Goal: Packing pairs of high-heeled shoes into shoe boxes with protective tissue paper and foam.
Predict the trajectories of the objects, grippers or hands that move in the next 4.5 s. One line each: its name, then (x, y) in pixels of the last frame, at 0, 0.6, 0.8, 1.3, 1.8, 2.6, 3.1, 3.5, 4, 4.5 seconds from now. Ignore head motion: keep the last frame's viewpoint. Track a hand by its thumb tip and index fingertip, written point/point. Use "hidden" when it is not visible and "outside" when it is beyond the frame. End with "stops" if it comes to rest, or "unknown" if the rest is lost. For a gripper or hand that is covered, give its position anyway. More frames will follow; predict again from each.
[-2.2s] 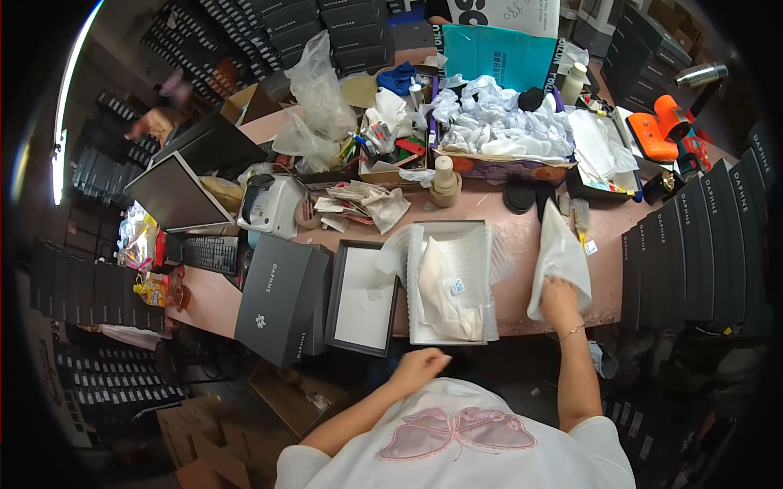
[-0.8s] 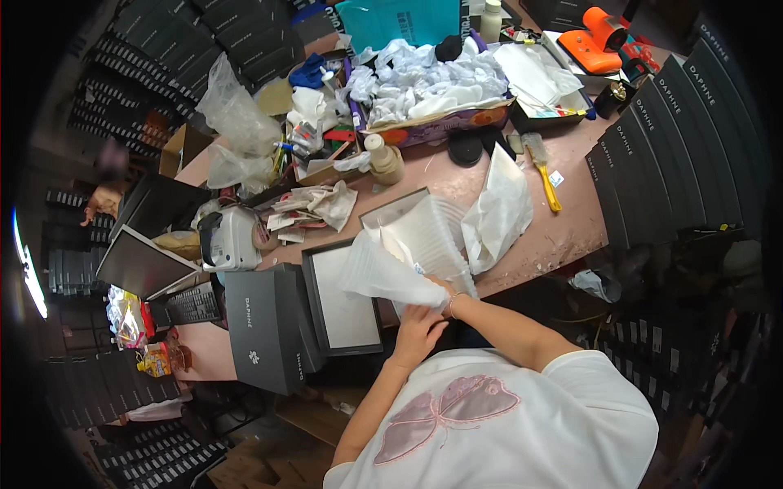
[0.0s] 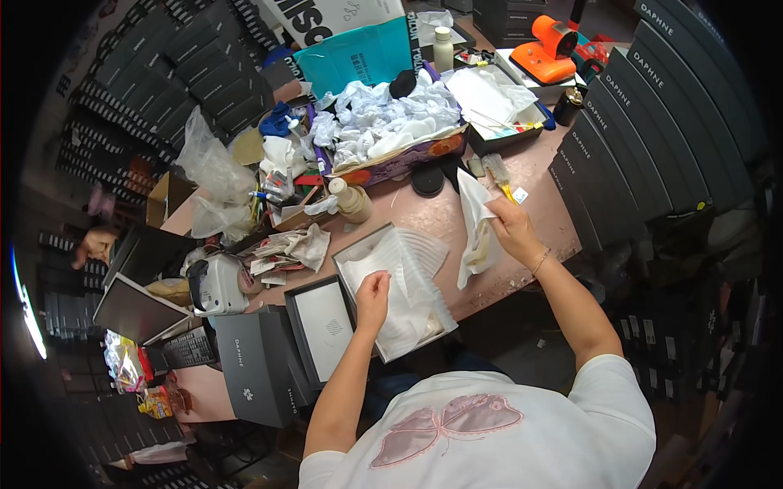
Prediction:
dark grey shoe box base: (394, 291) (394, 291) (394, 291) (394, 291) (394, 291) (394, 291) (384, 301) (626, 123) hidden hidden
dark grey Daphne box lid: (322, 328) (322, 328) (322, 328) (322, 328) (322, 328) (402, 287) (382, 295) (563, 78) hidden hidden
shoe wrapped in white bag: (477, 229) (380, 341) (384, 278) (385, 279) (386, 278) hidden hidden hidden hidden hidden
white foam sheet: (400, 287) (375, 277) (375, 277) (408, 267) (423, 280) hidden hidden hidden hidden hidden
left hand: (391, 276)/(394, 276) (355, 338)/(334, 310) (375, 277)/(354, 269) (427, 311)/(391, 287) (407, 305)/(377, 287) (394, 326)/(372, 315) (372, 328)/(372, 321) (446, 183)/(493, 151) (528, 364)/(551, 282) (242, 388)/(229, 391)
right hand: (493, 216)/(487, 207) (430, 346)/(416, 317) (403, 305)/(410, 273) (436, 268)/(440, 276) (469, 236)/(464, 232) (437, 272)/(440, 268) (412, 292)/(417, 271) (557, 286)/(570, 292) unknown

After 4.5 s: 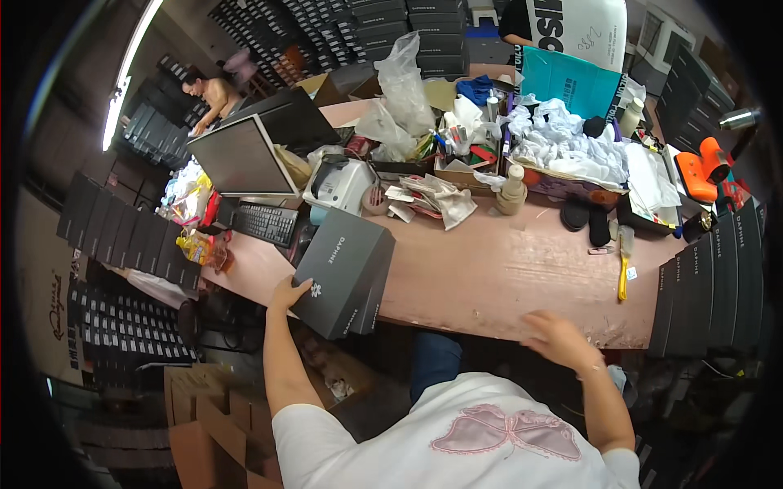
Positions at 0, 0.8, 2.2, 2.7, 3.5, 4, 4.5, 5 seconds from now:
dark grey shoe box base: (361, 281) (520, 290) stops
dark grey Daphne box lid: (334, 270) (520, 282) (430, 276) stops
white foam sheet: hidden hidden (464, 289) (455, 284) (466, 285) (466, 285) (497, 280) (504, 287)
cream high-heeled shoe: hidden hidden (518, 281) (518, 281) (510, 275) (600, 273) (615, 287) (615, 287)
white tissue shoe bag: hidden hidden (516, 300) (517, 293) (511, 278) (598, 279) (612, 293) (612, 293)
small white paper tags: hidden hidden (515, 250) (524, 244) (480, 320) (471, 319) (480, 328) (506, 309)
left hand: (308, 278)/(291, 274) (486, 299)/(490, 303) (490, 303)/(487, 292) (504, 293)/(502, 283) (472, 293)/(485, 296) (471, 290)/(471, 302) (494, 298)/(494, 306) (493, 313)/(480, 290)
right hand: (530, 342)/(529, 318) (544, 315)/(544, 319) (526, 289)/(508, 249) (527, 256)/(527, 242) (505, 317)/(514, 299) (590, 306)/(596, 301) (535, 295)/(534, 291) (561, 347)/(551, 347)

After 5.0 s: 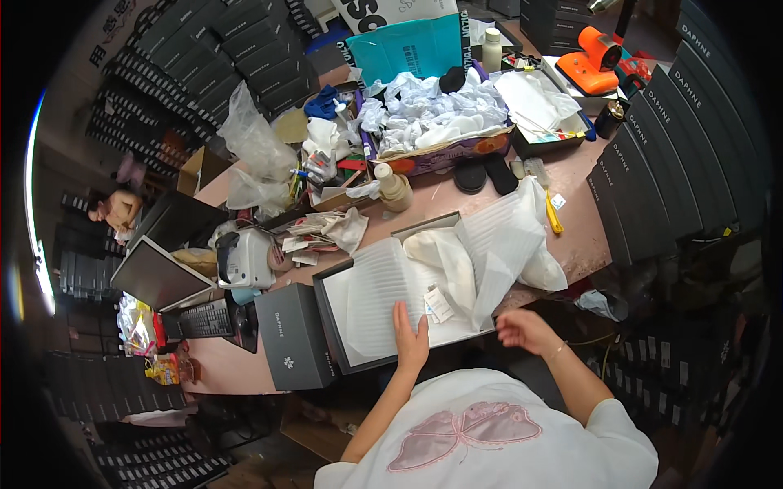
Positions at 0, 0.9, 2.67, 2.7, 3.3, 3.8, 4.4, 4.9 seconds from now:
dark grey shoe box base: (442, 281) (424, 272) stops
white foam sheet: (422, 287) (413, 289) (411, 308) stops
cream high-heeled shoe: (536, 238) (536, 238) (373, 309) (378, 306) (420, 341) (403, 362) stops
white tissue shoe bag: (537, 244) (537, 244) (346, 322) (336, 320) (323, 294) stops
cream high-heeled shoe: (445, 263) (425, 255) stops
white tissue shoe bag: (447, 268) (429, 261) (421, 268) stops
small white paper tags: (438, 304) (423, 300) hidden hidden (423, 301) stops
left hand: (426, 315)/(404, 300) (395, 300)/(400, 290) (267, 325)/(278, 308) (253, 329)/(264, 309) (368, 300)/(383, 293) (370, 344)/(406, 329) (376, 351)/(409, 336) (375, 354)/(402, 337)
right hand: (511, 314)/(501, 318) (458, 278)/(464, 250) (443, 295)/(436, 287) (445, 290)/(439, 283) (459, 293)/(452, 288) (399, 341)/(392, 336) (409, 351)/(397, 341) (405, 362)/(396, 348)

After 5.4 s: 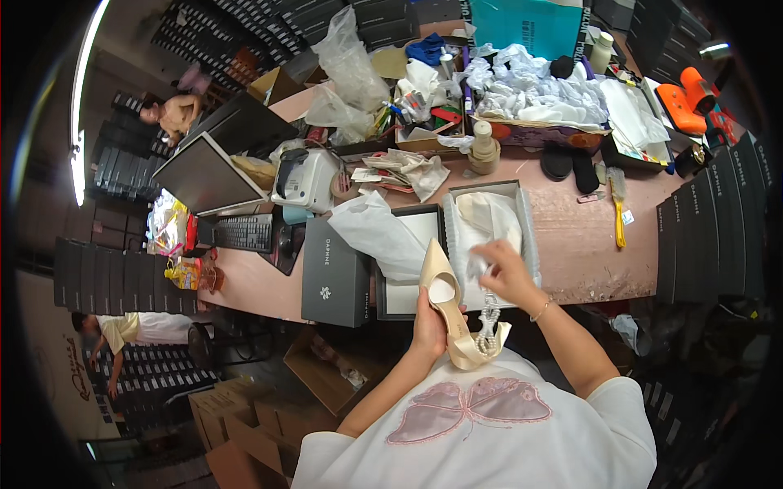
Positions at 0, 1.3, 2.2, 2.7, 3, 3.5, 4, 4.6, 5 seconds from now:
cream high-heeled shoe: (450, 306) (445, 322) (453, 319) (432, 305) (447, 295) (455, 298) (443, 301) stops
white foam toe insert: (442, 290) (493, 221) (493, 221) (493, 221) (488, 221) (452, 291) (432, 287) (437, 289) hidden
translucent plastic shoe support: (478, 263) (472, 239) (472, 239) (472, 239) (472, 239) (472, 239) (469, 235) (474, 235) (438, 285)
left hand: (422, 289)/(452, 286) (406, 269)/(417, 264) (422, 269)/(420, 261) (406, 293)/(445, 288) (418, 281)/(457, 279) (426, 285)/(457, 279) (435, 289)/(459, 291) (427, 292)/(456, 297) (432, 290)/(458, 287)
right hand: (478, 285)/(471, 257) (408, 321)/(417, 300) (419, 327)/(421, 305) (473, 294)/(461, 286) (509, 227)/(499, 220) (468, 313)/(468, 308) (476, 244)/(477, 236) (478, 245)/(471, 226) (447, 298)/(445, 286)

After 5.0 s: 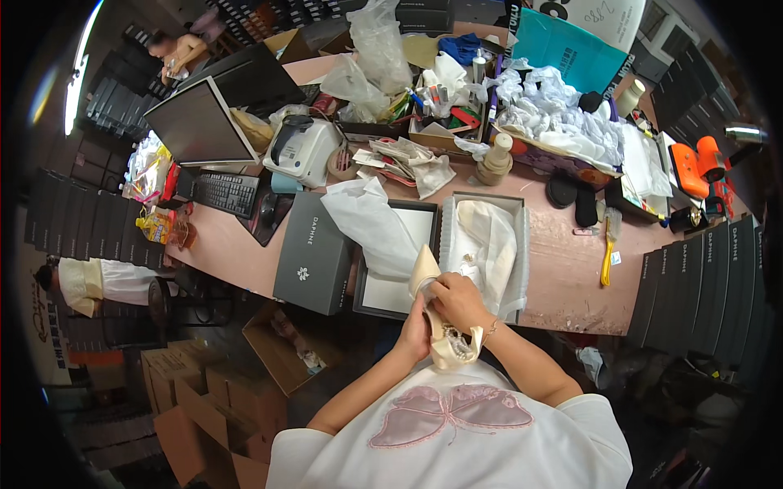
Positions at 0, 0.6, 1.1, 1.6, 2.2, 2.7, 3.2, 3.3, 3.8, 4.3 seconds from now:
cream high-heeled shoe: (437, 307) (410, 251) (409, 244) stops
cream high-heeled shoe: (491, 243) (491, 246) (472, 280) (453, 279) (444, 278) (493, 250) (544, 281) (577, 267) (448, 331) (453, 316)
white tissue shoe bag: (493, 251) (494, 255) (473, 288) (455, 287) (453, 270) (491, 251) (486, 219) (520, 241) (489, 255) (489, 255)
translucent plastic shoe support: (427, 287) (407, 232) stops
left hand: (419, 291)/(445, 292) (403, 248)/(395, 233) (457, 270)/(492, 273) (451, 289)/(455, 282) (445, 271)/(449, 268) (441, 241)/(451, 239) (436, 160)/(453, 171) (477, 223)/(478, 226) (485, 303)/(491, 319) (453, 318)/(461, 306)
right hand: (434, 303)/(435, 291) (490, 246)/(498, 216) (491, 265)/(489, 260) (488, 295)/(490, 293) (499, 288)/(505, 277) (500, 328)/(508, 297) (543, 337)/(553, 315) (558, 330)/(573, 310) (519, 336)/(513, 327) (463, 302)/(465, 291)

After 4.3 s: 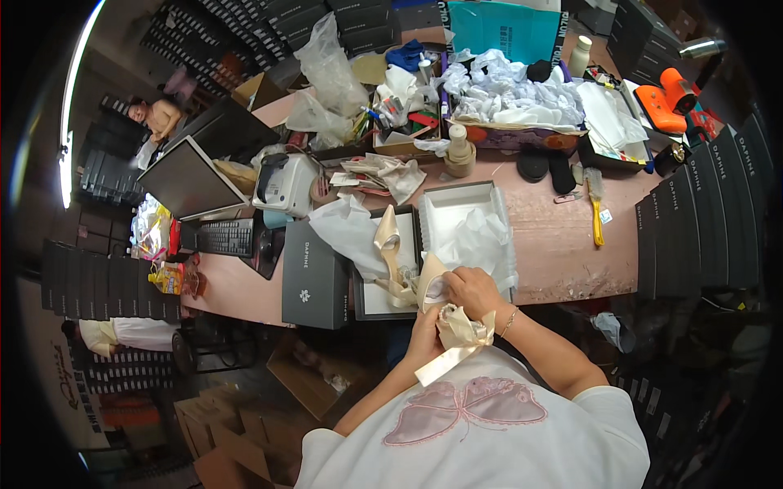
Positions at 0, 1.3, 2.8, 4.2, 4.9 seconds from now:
cream high-heeled shoe: (445, 308) (438, 297) (438, 308) (426, 315) (420, 314)
left hand: (445, 310)/(451, 297) (417, 289)/(438, 283) (408, 293)/(433, 288) (389, 272)/(401, 265) (394, 270)/(407, 262)
right hand: (452, 292)/(451, 282) (434, 289)/(431, 272) (432, 299)/(435, 292) (392, 316)/(400, 309) (407, 352)/(393, 321)

